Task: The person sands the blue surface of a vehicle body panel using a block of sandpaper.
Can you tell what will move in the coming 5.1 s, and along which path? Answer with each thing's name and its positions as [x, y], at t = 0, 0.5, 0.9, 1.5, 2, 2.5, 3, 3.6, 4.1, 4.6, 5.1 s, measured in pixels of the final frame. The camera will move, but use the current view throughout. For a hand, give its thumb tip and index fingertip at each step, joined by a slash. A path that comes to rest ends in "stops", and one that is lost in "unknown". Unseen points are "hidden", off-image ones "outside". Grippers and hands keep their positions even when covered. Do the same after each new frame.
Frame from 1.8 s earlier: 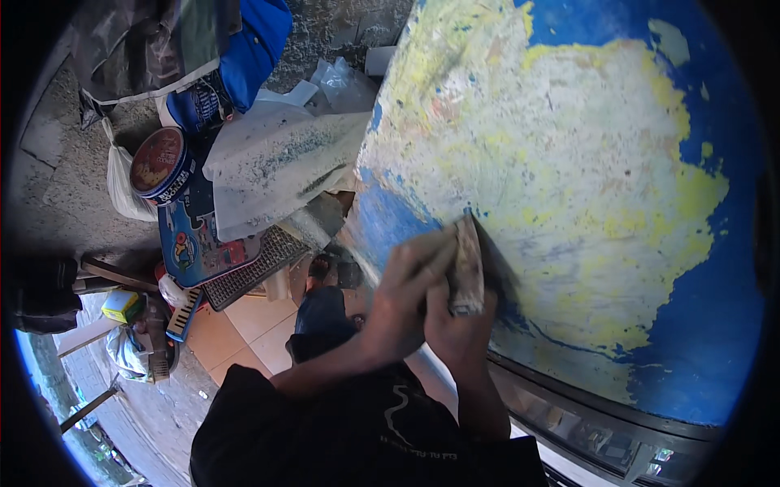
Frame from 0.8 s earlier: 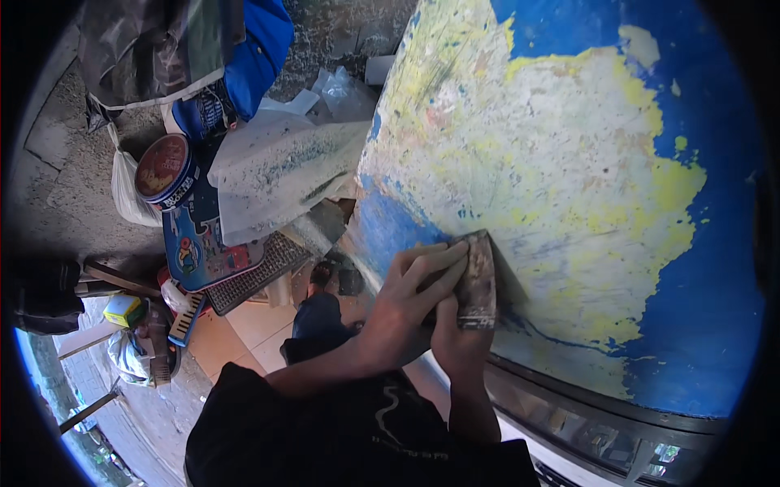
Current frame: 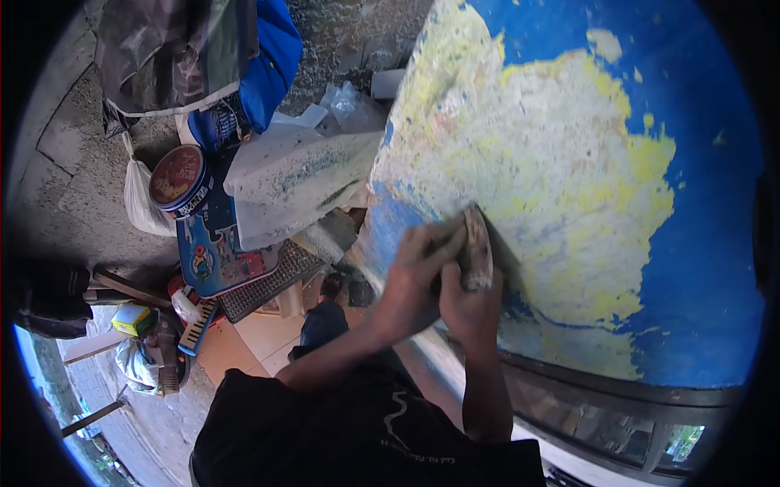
flat rectangular metal scraper: [475, 248] [470, 266] [530, 273] [539, 287] [538, 281] [546, 314] [561, 313] [541, 340] [548, 340] [562, 347] [567, 353]
left hand: [450, 278]/[460, 232] [445, 287]/[458, 235] [460, 287]/[488, 222] [510, 299]/[500, 262] [502, 321]/[563, 253] [531, 330]/[562, 325] [551, 322]/[578, 307] [537, 334]/[565, 319] [546, 345]/[570, 331] [557, 344]/[582, 334] [558, 362]/[581, 343]
right hand: [447, 257]/[452, 231] [448, 270]/[465, 235] [527, 291]/[563, 268] [512, 324]/[541, 274] [537, 313]/[551, 287] [529, 337]/[556, 321] [539, 330]/[563, 326] [545, 343]/[557, 328] [537, 352]/[559, 339] [558, 353]/[576, 339] [560, 368]/[570, 345]

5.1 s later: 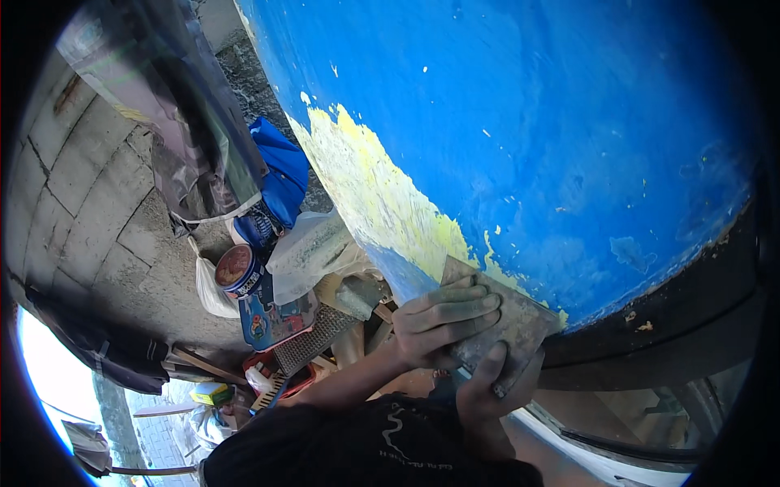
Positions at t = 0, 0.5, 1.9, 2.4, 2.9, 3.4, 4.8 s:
flat rectangular metal scraper: [501, 324] [506, 327] [503, 321] [507, 324] [511, 322] [510, 325] [521, 326]
left hand: [484, 334]/[494, 303] [489, 335]/[503, 309] [495, 328]/[507, 309] [502, 340]/[511, 318] [489, 344]/[515, 318] [493, 335]/[516, 314] [517, 336]/[524, 308]
right hand: [500, 343]/[525, 321] [512, 344]/[539, 322] [519, 344]/[521, 321] [518, 347]/[523, 321] [525, 349]/[529, 317] [525, 345]/[525, 321] [545, 331]/[551, 314]

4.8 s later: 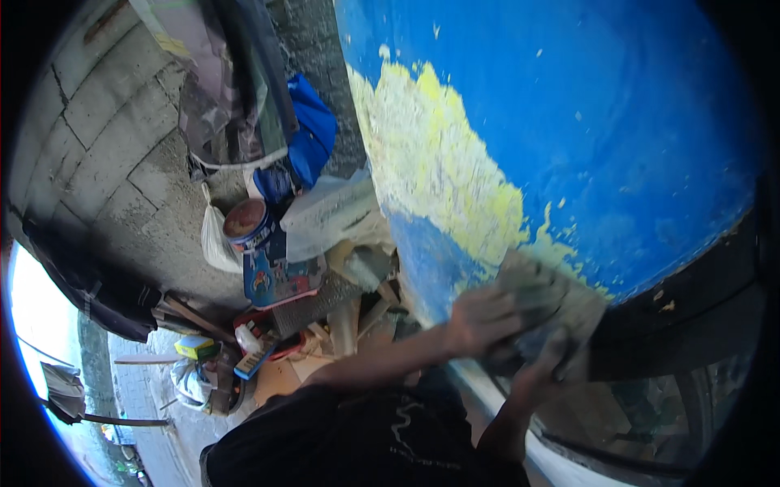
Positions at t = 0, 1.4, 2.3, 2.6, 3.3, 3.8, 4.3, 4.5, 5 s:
flat rectangular metal scraper: [546, 310] [532, 323] [536, 306] [535, 306] [529, 306] [535, 284] [552, 237] [493, 290] [407, 206]
left hand: [542, 319]/[553, 293] [521, 332]/[533, 305] [525, 306]/[541, 289] [527, 312]/[541, 289] [521, 311]/[534, 283] [529, 294]/[541, 261] [535, 260]/[541, 223] [479, 289]/[491, 254] [419, 225]/[423, 182]
right hand: [567, 319]/[571, 305] [536, 329]/[537, 329] [557, 312]/[564, 297] [552, 310]/[555, 303] [551, 308]/[556, 297] [557, 296]/[557, 285] [560, 253]/[563, 236] [473, 313]/[507, 269] [498, 319]/[500, 297]

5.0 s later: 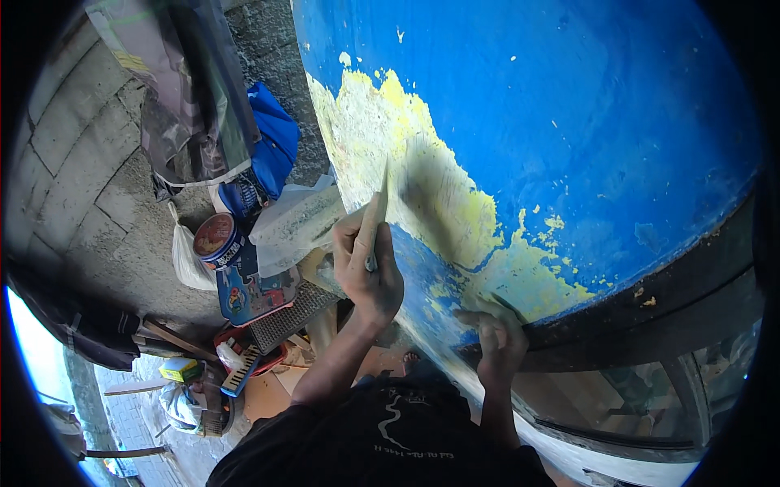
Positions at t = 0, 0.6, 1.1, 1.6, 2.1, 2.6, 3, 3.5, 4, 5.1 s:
flat rectangular metal scraper: [379, 217] [467, 285] [476, 277] [469, 271] [459, 277] [455, 286] [451, 275] [449, 270] [440, 280] [434, 284]
left hand: [392, 234]/[395, 193] [471, 295]/[473, 257] [483, 289]/[494, 255] [477, 273]/[491, 240] [462, 287]/[480, 256] [465, 294]/[482, 266] [459, 291]/[482, 259] [456, 289]/[478, 261] [448, 295]/[468, 270] [441, 294]/[458, 279]
right hand: [479, 319]/[479, 297] [455, 291]/[480, 254] [489, 279]/[499, 255] [477, 266]/[483, 240] [462, 282]/[469, 278] [459, 294]/[479, 277] [453, 285]/[464, 272] [453, 283]/[464, 269] [435, 293]/[452, 282] [434, 295]/[440, 288]

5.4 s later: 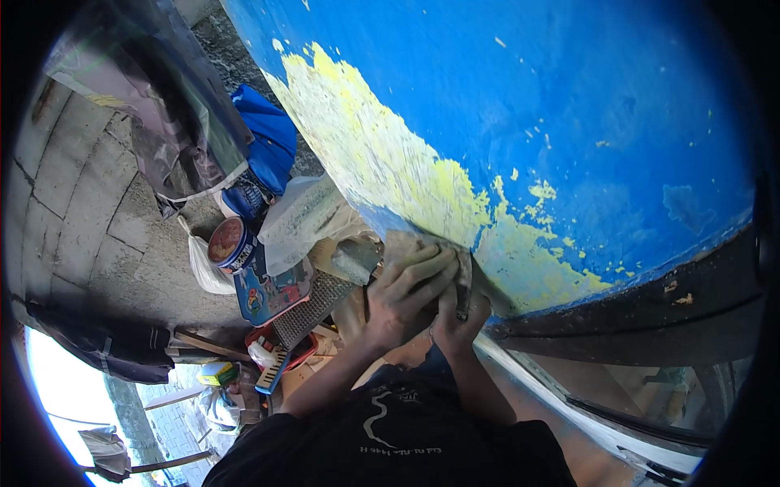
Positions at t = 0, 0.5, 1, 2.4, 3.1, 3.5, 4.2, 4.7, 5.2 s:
flat rectangular metal scraper: [431, 272] [428, 268] [421, 275] [455, 241] [467, 235] [435, 184] [447, 243] [449, 224] [449, 211]
left hand: [439, 277]/[451, 259] [440, 282]/[453, 261] [435, 293]/[450, 268] [469, 282]/[482, 249] [476, 257]/[479, 212] [455, 239]/[447, 191] [457, 266]/[463, 221] [467, 252]/[464, 210] [466, 243]/[462, 196]
right hand: [444, 278]/[451, 268] [445, 273]/[448, 260] [446, 283]/[442, 273] [479, 269]/[492, 244] [478, 220]/[485, 203] [446, 212]/[450, 183] [443, 233]/[451, 211] [460, 233]/[468, 205] [462, 228]/[477, 195]

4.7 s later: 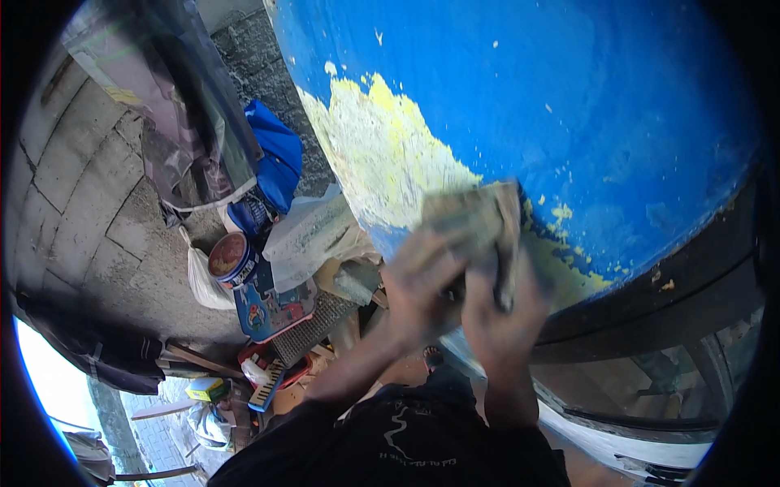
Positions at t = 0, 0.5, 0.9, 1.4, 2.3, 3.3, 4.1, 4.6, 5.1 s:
flat rectangular metal scraper: [477, 239] [478, 228] [479, 242] [469, 259] [449, 207] [454, 189] [424, 169] [361, 237] [393, 203]
left hand: [487, 264]/[491, 227] [489, 255]/[491, 215] [490, 254]/[496, 221] [480, 270]/[488, 236] [463, 227]/[461, 196] [465, 219]/[458, 200] [417, 197]/[417, 157] [361, 244]/[359, 226] [387, 214]/[379, 178]
right hand: [487, 245]/[492, 223] [490, 241]/[501, 215] [488, 241]/[493, 229] [464, 263]/[486, 238] [463, 225]/[469, 206] [460, 204]/[460, 189] [413, 175]/[426, 147] [424, 302]/[418, 293] [409, 266]/[425, 220]

